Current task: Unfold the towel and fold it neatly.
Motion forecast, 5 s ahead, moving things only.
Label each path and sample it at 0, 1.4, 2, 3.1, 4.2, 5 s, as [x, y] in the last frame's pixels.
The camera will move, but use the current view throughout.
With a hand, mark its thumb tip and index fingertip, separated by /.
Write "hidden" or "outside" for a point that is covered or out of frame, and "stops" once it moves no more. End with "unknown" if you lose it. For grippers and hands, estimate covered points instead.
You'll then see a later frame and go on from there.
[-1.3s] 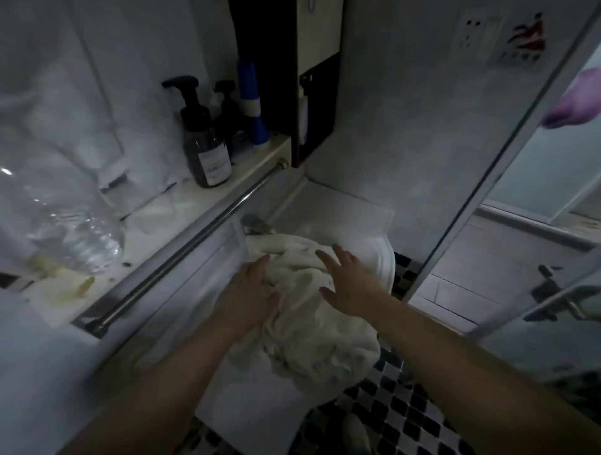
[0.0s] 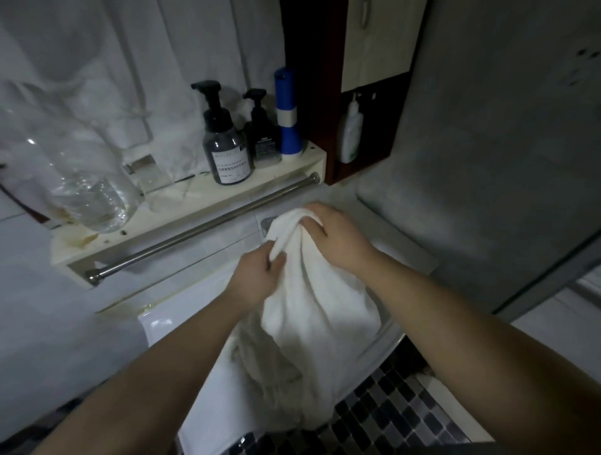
large white towel: [308, 319] [290, 326] [285, 322] [276, 309] [264, 304] [272, 317]
left hand: [282, 251]/[280, 257] [283, 260]/[272, 232] [247, 220]/[254, 211] [247, 229]/[232, 194] [196, 182]/[196, 210] [263, 219]/[269, 212]
right hand: [304, 217]/[302, 209] [295, 227]/[291, 222] [289, 250]/[294, 252] [287, 204]/[277, 201] [304, 234]/[302, 233] [274, 211]/[270, 212]

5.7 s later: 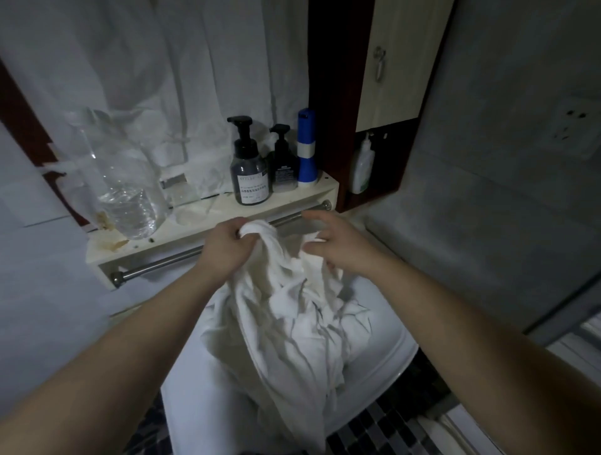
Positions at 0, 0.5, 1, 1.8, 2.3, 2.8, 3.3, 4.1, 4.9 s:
large white towel: [280, 333] [280, 313] [278, 332] [281, 318] [283, 330] [287, 332] [288, 335] [295, 309] [296, 211]
left hand: [251, 231]/[258, 229] [223, 267]/[224, 262] [264, 223]/[274, 223] [234, 234]/[233, 239] [283, 225]/[291, 203] [300, 237]/[302, 229] [301, 231]/[296, 232] [309, 201]/[317, 208] [304, 12]/[287, 57]
right hand: [303, 245]/[302, 212] [340, 207]/[331, 201] [283, 249]/[281, 212] [332, 219]/[337, 207] [304, 227]/[297, 225] [319, 215]/[316, 211] [322, 239]/[313, 239] [337, 182]/[333, 181] outside

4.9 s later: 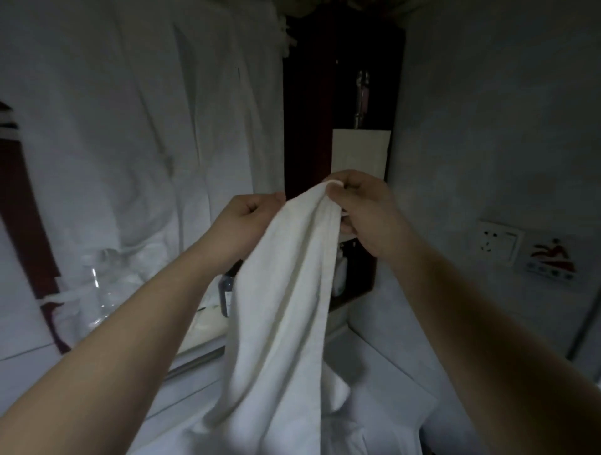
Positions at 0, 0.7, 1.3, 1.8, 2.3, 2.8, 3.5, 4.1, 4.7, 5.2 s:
large white towel: [280, 338] [277, 365] [283, 355] [286, 324] [283, 355] [281, 367] [284, 373] [285, 374] [282, 399] [279, 394]
left hand: [282, 194]/[270, 223] [260, 268]/[288, 253] [267, 273]/[249, 295] [240, 274]/[222, 283] [207, 311]/[196, 332] [218, 331]/[218, 330] [219, 342]/[215, 337] [219, 293]/[223, 303] [251, 318]/[265, 309] [234, 286]/[235, 295]
right hand: [327, 183]/[321, 185] [311, 205]/[302, 199] [341, 187]/[333, 184] [373, 160]/[373, 154] [378, 212]/[375, 205] [378, 223]/[376, 216] [375, 225]/[376, 217] [357, 251]/[359, 246] [302, 295]/[302, 288] [321, 285]/[325, 277]

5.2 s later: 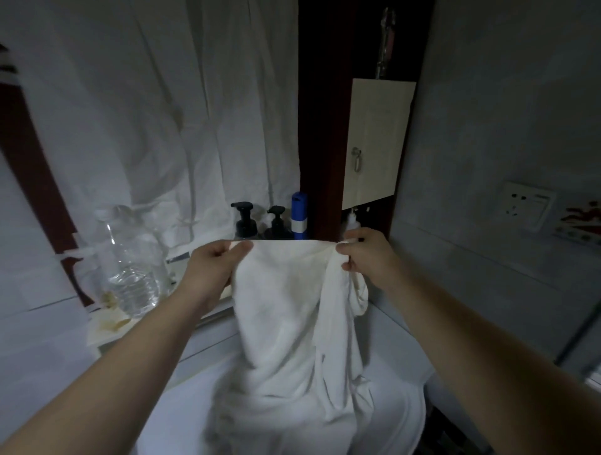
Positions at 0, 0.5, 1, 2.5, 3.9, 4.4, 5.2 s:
large white towel: [293, 347] [298, 355] [300, 364] [313, 336] [300, 175] [285, 175] [273, 189]
left hand: [249, 245]/[250, 253] [302, 240]/[302, 235] [306, 258]/[319, 243] [255, 297]/[248, 295] outside outside outside
right hand: [336, 247]/[340, 238] [317, 233]/[315, 225] [309, 244]/[316, 229] [365, 202]/[365, 192] outside outside outside

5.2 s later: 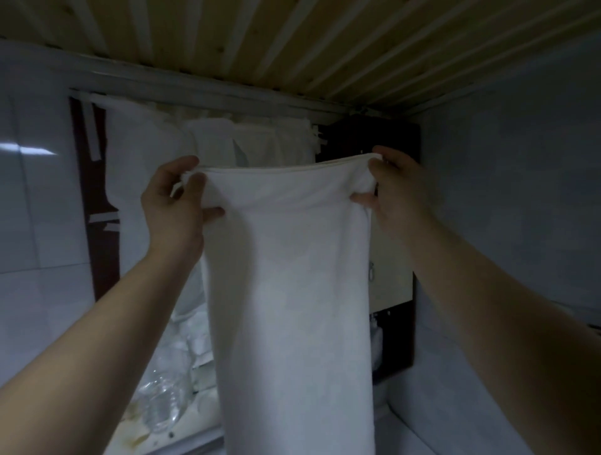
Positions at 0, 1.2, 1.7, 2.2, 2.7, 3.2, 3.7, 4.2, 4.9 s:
large white towel: [291, 314] [152, 348] [152, 434] outside outside outside outside outside outside
left hand: [199, 174]/[198, 157] [12, 182]/[16, 160] [0, 282]/[19, 276] outside outside outside outside outside outside
right hand: [368, 162]/[373, 147] [240, 173]/[242, 161] [256, 242]/[252, 230] [288, 352]/[281, 337] outside outside [253, 450]/[246, 441] outside outside

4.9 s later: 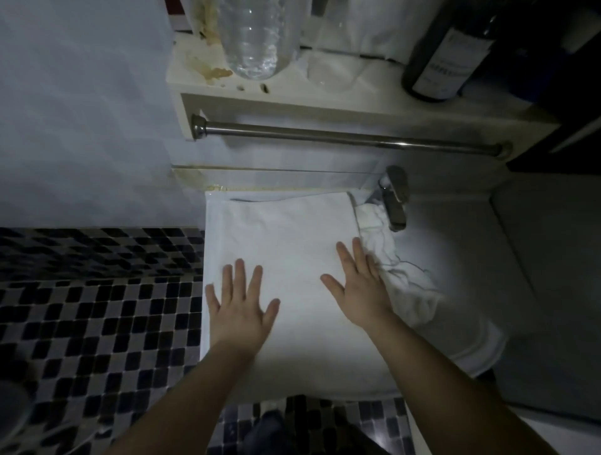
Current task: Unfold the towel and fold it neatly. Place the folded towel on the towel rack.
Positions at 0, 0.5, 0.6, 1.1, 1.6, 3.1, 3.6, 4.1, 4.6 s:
large white towel: [299, 296] [300, 300] [301, 303] [300, 286] [302, 289] outside hidden hidden hidden
left hand: [273, 297]/[253, 264] [240, 294]/[204, 274] [238, 295]/[200, 272] [215, 262]/[207, 228] [220, 235]/[211, 206] [415, 287]/[448, 262] unknown
right hand: [325, 274]/[341, 243] [341, 265]/[362, 240] [344, 268]/[363, 240] [383, 240]/[382, 225] [372, 231]/[371, 209] outside unknown

